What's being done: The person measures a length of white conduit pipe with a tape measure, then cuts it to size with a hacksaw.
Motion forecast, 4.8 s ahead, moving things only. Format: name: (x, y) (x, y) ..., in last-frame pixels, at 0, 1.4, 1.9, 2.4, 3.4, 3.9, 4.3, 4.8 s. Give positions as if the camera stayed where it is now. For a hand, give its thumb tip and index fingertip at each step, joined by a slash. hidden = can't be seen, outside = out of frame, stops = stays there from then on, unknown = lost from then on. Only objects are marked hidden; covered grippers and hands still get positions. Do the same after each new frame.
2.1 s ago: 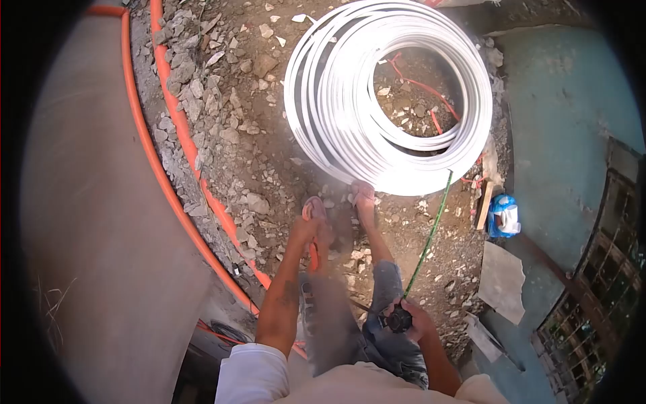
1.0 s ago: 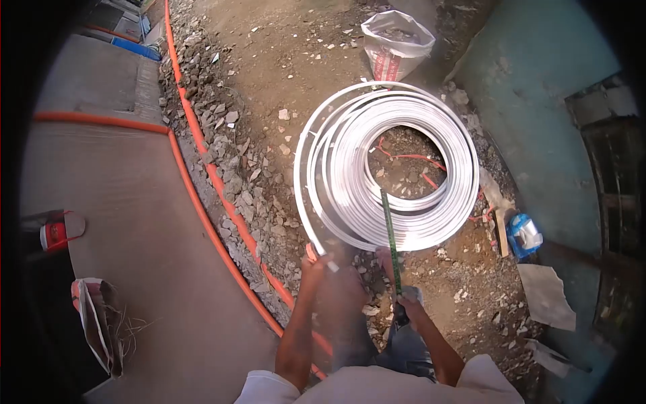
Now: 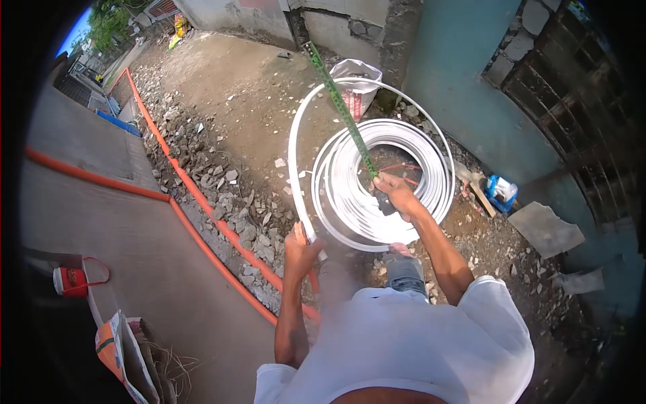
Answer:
tape measure with black case and green blade: (385, 197) (374, 149) (295, 117) (281, 117) (254, 127) (256, 142) (257, 186) (263, 205)
orange pipe cutter: (308, 263) (250, 271) (219, 237) (212, 231) (190, 246) (183, 253) (198, 265) (250, 209)
coil of white conduit pipe: (378, 180) (346, 209) (311, 197) (297, 194) (294, 190) (291, 187) (286, 185) (310, 185)
left hand: (320, 242)/(314, 235) (275, 257)/(277, 252) (236, 237)/(245, 220) (222, 237)/(234, 214) (200, 253)/(208, 242) (193, 262)/(196, 255) (208, 274)/(215, 266) (259, 221)/(256, 217)
right hand: (377, 179)/(375, 188) (378, 157)/(374, 151) (294, 120)/(297, 115) (280, 115)/(282, 116) (267, 137)/(274, 130) (260, 157)/(264, 149) (248, 192)/(258, 186) (267, 211)/(272, 206)

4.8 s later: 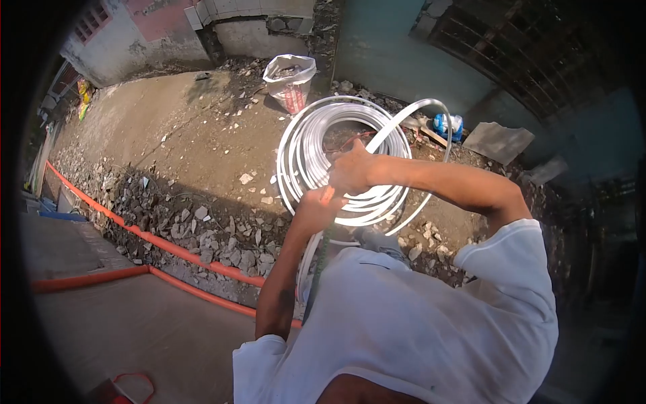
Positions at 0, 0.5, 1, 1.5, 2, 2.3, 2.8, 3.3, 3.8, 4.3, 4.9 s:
tape measure with black case and green blade: (340, 187) (424, 126) (446, 135) (454, 145) (379, 117) (384, 105) (410, 124) (418, 148) (419, 184) (468, 166) (479, 183)
orange pipe cutter: (326, 197) (278, 264) (279, 261) (277, 252) (288, 285) (292, 293) (284, 287) (286, 273) (378, 185) (296, 207) (325, 196)
coil of white conduit pipe: (348, 162) (361, 165) (377, 161) (377, 157) (351, 164) (345, 164) (346, 157) (347, 161) (361, 157) (379, 158) (410, 157)
left hand: (345, 202)/(334, 203) (304, 273)/(298, 261) (302, 275)/(295, 261) (296, 270)/(296, 252) (309, 294)/(307, 279) (314, 301)/(312, 284) (306, 302)/(304, 283) (305, 286)/(307, 268) (387, 201)/(379, 193) (308, 230)/(310, 209) (334, 222)/(333, 212)
right hand: (351, 189)/(348, 184) (395, 146)/(398, 139) (416, 151)/(408, 143) (425, 157)/(407, 138) (372, 130)/(376, 125) (365, 133)/(372, 125) (387, 150)/(389, 148) (384, 166)/(387, 162) (393, 192)/(390, 187) (434, 173)/(431, 171) (450, 179)/(445, 176)

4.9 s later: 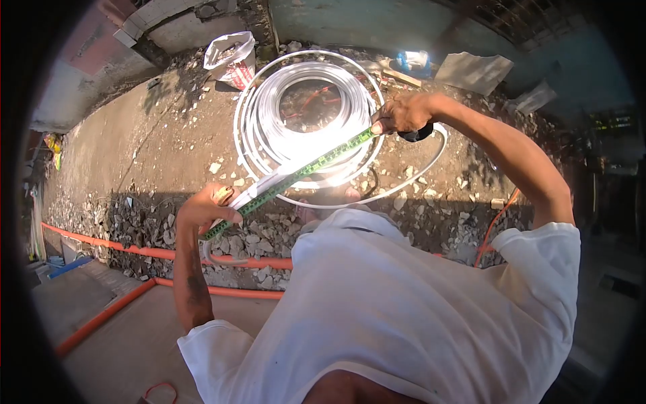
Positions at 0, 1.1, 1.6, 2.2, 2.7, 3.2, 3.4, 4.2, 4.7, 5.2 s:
tape measure with black case and green blade: (415, 131) (432, 143) (427, 146) (404, 147) (416, 144) (486, 193) (493, 198) (393, 126) (367, 147) (360, 131)
orange pipe cutter: (223, 195) (264, 138) (258, 127) (308, 121) (299, 106) (283, 91) (288, 92) (306, 101) (313, 128) (278, 235)
coil of white conduit pipe: (311, 121) (326, 115) (334, 116) (318, 119) (321, 113) (329, 102) (326, 103) (327, 112) (301, 126) (302, 125)
left hand: (238, 219)/(238, 208) (273, 164)/(275, 152) (266, 154)/(271, 139) (319, 138)/(314, 138) (309, 120)/(305, 121) (297, 102)/(294, 106) (300, 104)/(297, 106) (317, 118)/(310, 120) (321, 143)/(311, 142) (272, 206)/(274, 203)
right hand: (375, 132)/(375, 128) (391, 140)/(393, 145) (387, 137)/(389, 140) (364, 136)/(372, 136) (416, 144)/(416, 142) (486, 191)/(486, 191) (491, 199)/(493, 195) (379, 125)/(376, 114) (330, 147)/(336, 135) (326, 120)/(336, 120)

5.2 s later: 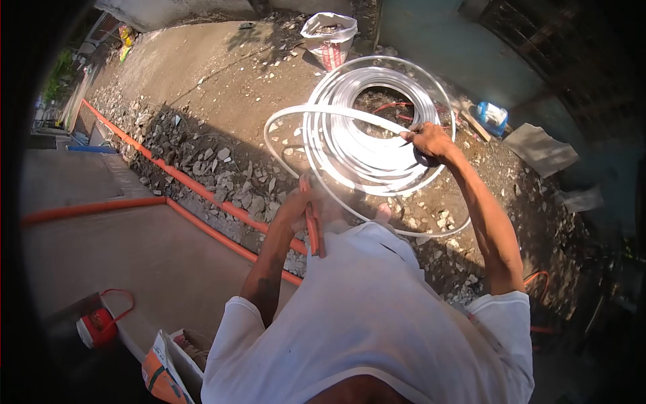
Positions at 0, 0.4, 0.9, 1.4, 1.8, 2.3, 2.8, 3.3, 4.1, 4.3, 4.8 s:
tape measure with black case and green blade: (426, 158) (412, 155) (401, 173) (399, 177) (415, 172) (415, 148) (417, 165) (421, 176) (424, 180) (424, 182) (414, 161)
orange pipe cutter: (311, 214) (297, 218) (327, 117) (375, 100) (337, 113) (373, 141) (378, 147) (381, 154) (378, 160) (376, 160) (376, 148)
coil of white conduit pipe: (378, 127) (362, 141) (385, 131) (390, 124) (391, 123) (372, 118) (380, 108) (379, 110) stops
left hand: (318, 186)/(321, 184) (305, 210)/(310, 206) (342, 131)/(348, 143) (395, 122)/(392, 130) (348, 151)/(350, 132) (371, 170)/(358, 138) (378, 165)/(373, 136) (376, 172)/(375, 151) (375, 177)/(379, 147) (373, 175)/(376, 150) (375, 167)/(370, 156)
right hand: (401, 134)/(409, 138) (385, 137)/(392, 138) (382, 155)/(392, 152) (386, 161)/(392, 158) (398, 151)/(404, 148) (389, 125)/(397, 122) (393, 140)/(395, 134) (392, 148)/(393, 141) (392, 156)/(388, 147) (391, 158)/(388, 148) (395, 162)/(406, 145)

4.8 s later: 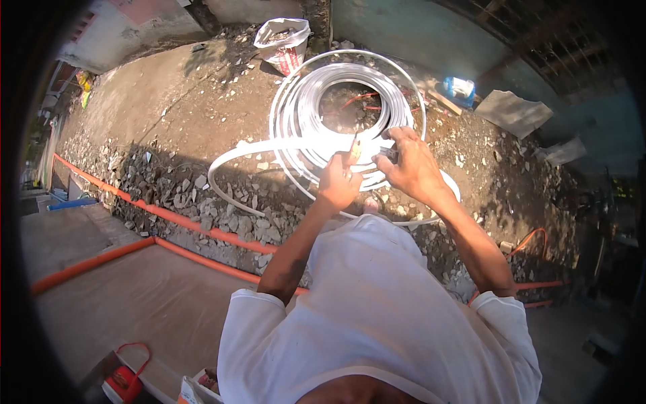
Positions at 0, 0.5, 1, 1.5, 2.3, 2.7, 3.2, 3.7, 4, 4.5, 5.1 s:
tape measure with black case and green blade: (396, 162) (369, 187) (369, 204) (361, 205) (388, 167) (388, 168) (382, 150) (364, 151) (351, 165) (386, 158) (361, 171)
orange pipe cutter: (353, 154) (367, 135) (364, 133) (360, 133) (318, 143) (323, 142) (321, 124) (302, 127) (291, 142) (292, 122) (305, 119)
coil of white conduit pipe: (347, 121) (374, 112) (380, 116) (375, 122) (355, 118) (364, 119) (367, 117) (360, 108) (355, 108) (343, 107) (313, 117)
left hand: (356, 173)/(348, 162) (370, 154)/(367, 143) (369, 174)/(367, 159) (363, 163)/(358, 158) (330, 168)/(327, 171) (336, 170)/(328, 175) (331, 137)/(329, 157) (314, 144)/(301, 160) (296, 161)/(288, 170) (319, 159)/(315, 157) (336, 140)/(333, 140)
right hand: (377, 167)/(384, 147) (351, 195)/(359, 159) (356, 200)/(353, 166) (348, 194)/(346, 174) (367, 138)/(381, 134) (369, 140)/(386, 133) (367, 123)/(379, 117) (350, 125)/(362, 120) (341, 144)/(353, 137) (369, 126)/(386, 117) (334, 158)/(357, 127)

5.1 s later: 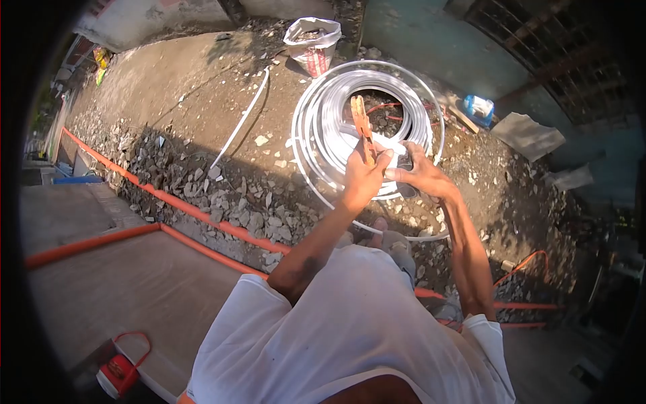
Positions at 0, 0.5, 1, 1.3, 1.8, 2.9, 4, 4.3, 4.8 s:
tape measure with black case and green blade: (408, 186) (414, 204) (455, 210) (460, 210) (457, 201) (482, 217) (469, 224) (470, 227) (467, 232)
orange pipe cutter: (362, 129) (401, 150) (370, 131) (372, 135) (372, 134) (290, 126) (295, 108) (298, 103) (317, 127)
coil of white conduit pipe: (367, 127) (378, 149) (419, 166) (424, 163) (420, 151) (450, 160) (446, 157) (448, 160) (455, 161)
left hand: (391, 154)/(386, 154) (400, 185)/(395, 171) (401, 158)/(391, 144) (412, 153)/(409, 141) (413, 147)/(410, 135) (318, 124)/(315, 114) (321, 105)/(324, 102) (329, 106)/(324, 99) (334, 112)/(336, 111)
right hand: (389, 172)/(404, 143) (403, 198)/(406, 155) (446, 193)/(441, 186) (450, 192)/(439, 184) (450, 184)/(442, 176) (472, 206)/(467, 209) (464, 210)/(461, 218) (465, 215)/(461, 222) (461, 218)/(457, 225)

